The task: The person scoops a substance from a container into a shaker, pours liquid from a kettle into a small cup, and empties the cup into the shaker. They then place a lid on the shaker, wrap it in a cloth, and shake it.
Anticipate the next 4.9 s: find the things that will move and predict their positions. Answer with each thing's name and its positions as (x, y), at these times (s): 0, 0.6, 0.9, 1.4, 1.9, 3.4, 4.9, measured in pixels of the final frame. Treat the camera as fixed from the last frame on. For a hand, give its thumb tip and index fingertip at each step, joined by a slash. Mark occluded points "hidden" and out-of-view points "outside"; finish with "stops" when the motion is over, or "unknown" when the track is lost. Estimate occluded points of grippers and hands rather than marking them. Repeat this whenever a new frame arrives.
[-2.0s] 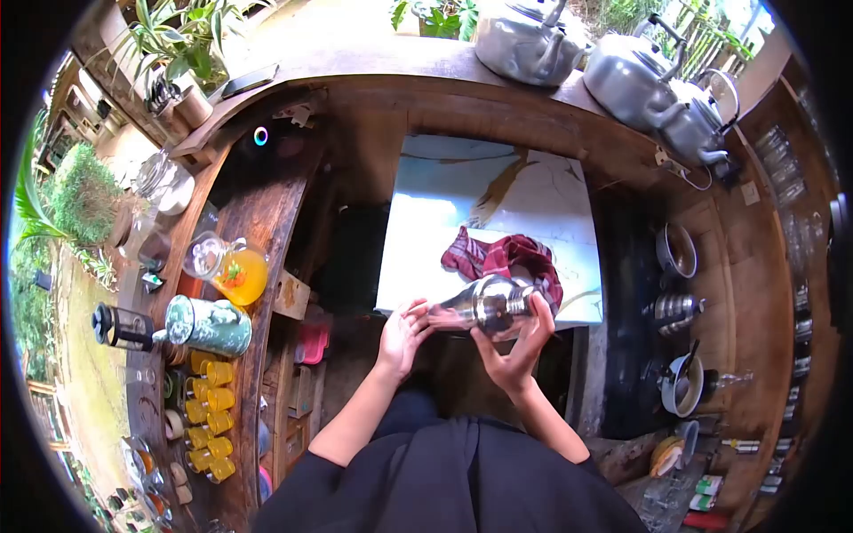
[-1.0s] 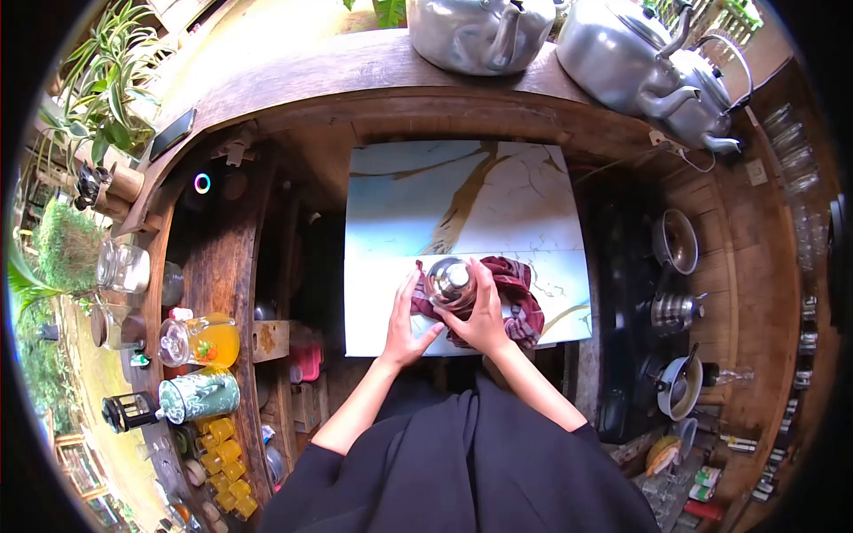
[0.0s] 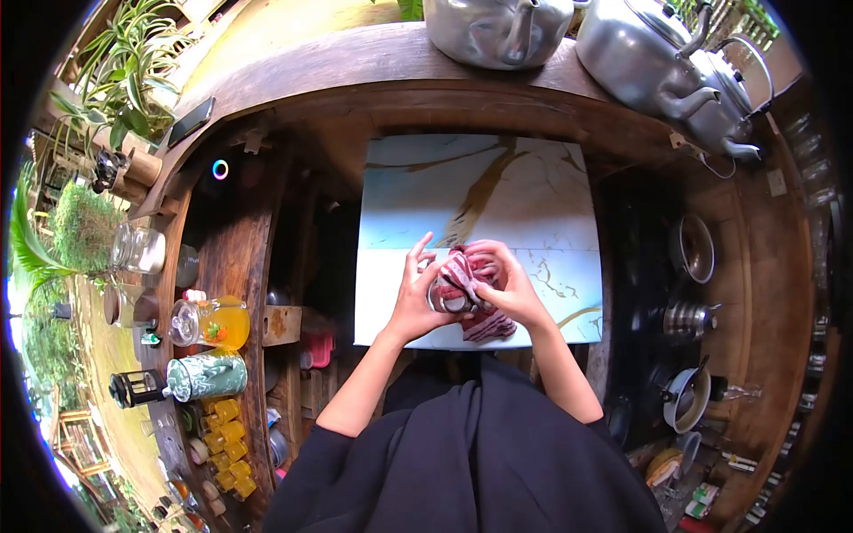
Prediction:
stainless steel cocktail shaker: (450, 289) (454, 294) (458, 288) (461, 279) (460, 282) (475, 269) (465, 287)
red plaid cloth: (477, 290) (470, 292) (462, 285) (458, 287) (451, 283) (483, 293) (465, 262)
left hand: (468, 315)/(454, 258) (475, 310)/(448, 281) (453, 305)/(439, 284) (442, 271)/(457, 256) (447, 274)/(462, 262) (481, 288)/(476, 249) (452, 283)/(466, 259)
right hand: (479, 288)/(467, 257) (484, 311)/(491, 295) (471, 298)/(479, 267) (474, 283)/(491, 248) (467, 287)/(487, 262) (514, 303)/(513, 296) (456, 312)/(476, 260)

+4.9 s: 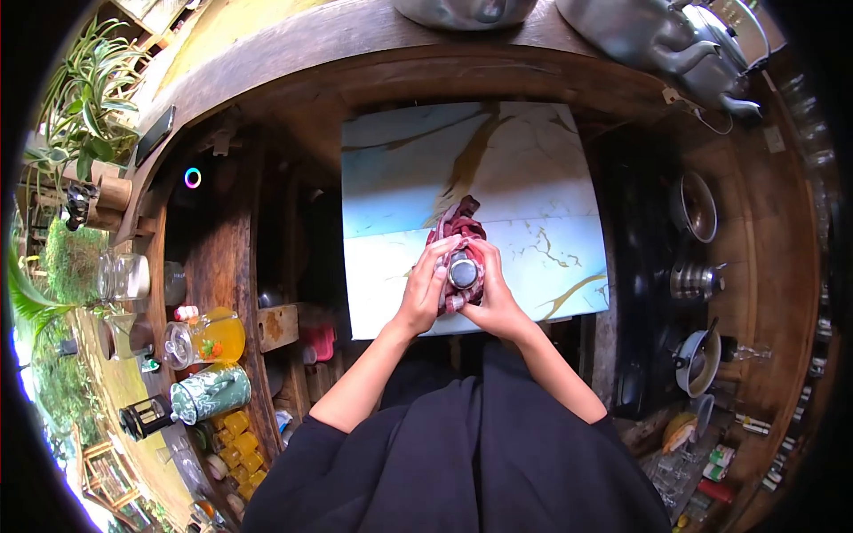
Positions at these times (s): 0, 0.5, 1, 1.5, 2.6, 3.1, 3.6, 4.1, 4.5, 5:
stainless steel cocktail shaker: (461, 272) (473, 266) (468, 259) (456, 265) (460, 266) (437, 255) (397, 251) (409, 306) (432, 291) (329, 418)
red plaid cloth: (458, 244) (462, 238) (461, 236) (455, 231) (456, 250) (458, 256) (433, 279) stops
left hand: (446, 269)/(458, 241) (453, 258)/(467, 245) (446, 257)/(460, 237) (427, 260)/(445, 254) (428, 258)/(449, 238) (407, 268)/(389, 242) (424, 272)/(374, 236) (444, 337)/(359, 271) (390, 339)/(370, 312) (336, 438)/(337, 428)
right hand: (454, 299)/(469, 240) (461, 286)/(478, 238) (457, 288)/(476, 234) (437, 298)/(462, 243) (441, 292)/(480, 238) (440, 289)/(462, 247) (505, 279)/(516, 242) (409, 345)/(426, 271) (439, 342)/(452, 257) (358, 453)/(311, 433)

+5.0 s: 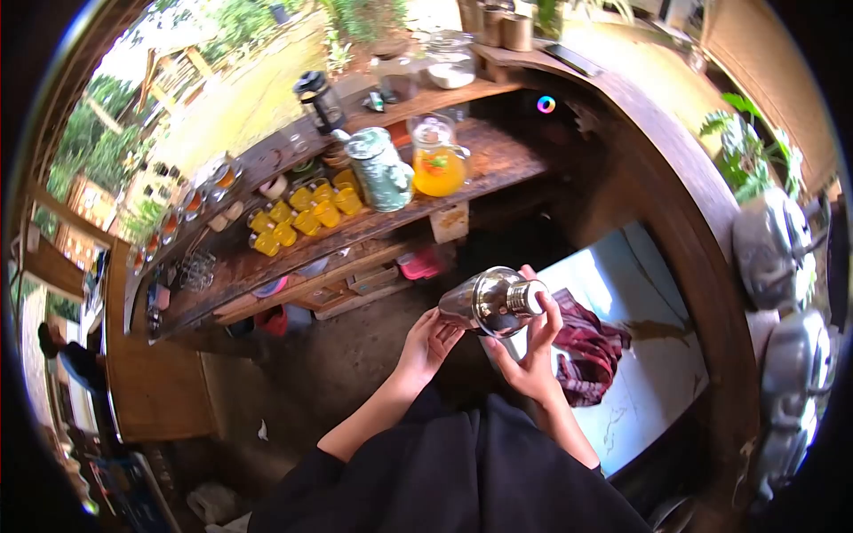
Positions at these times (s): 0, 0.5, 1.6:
stainless steel cocktail shaker: (490, 301) (264, 254) (161, 253)
left hand: (434, 311)/(446, 310) (240, 262)/(258, 238) (152, 306)/(156, 280)
right hand: (487, 338)/(540, 292) (244, 297)/(225, 248) (176, 272)/(162, 219)

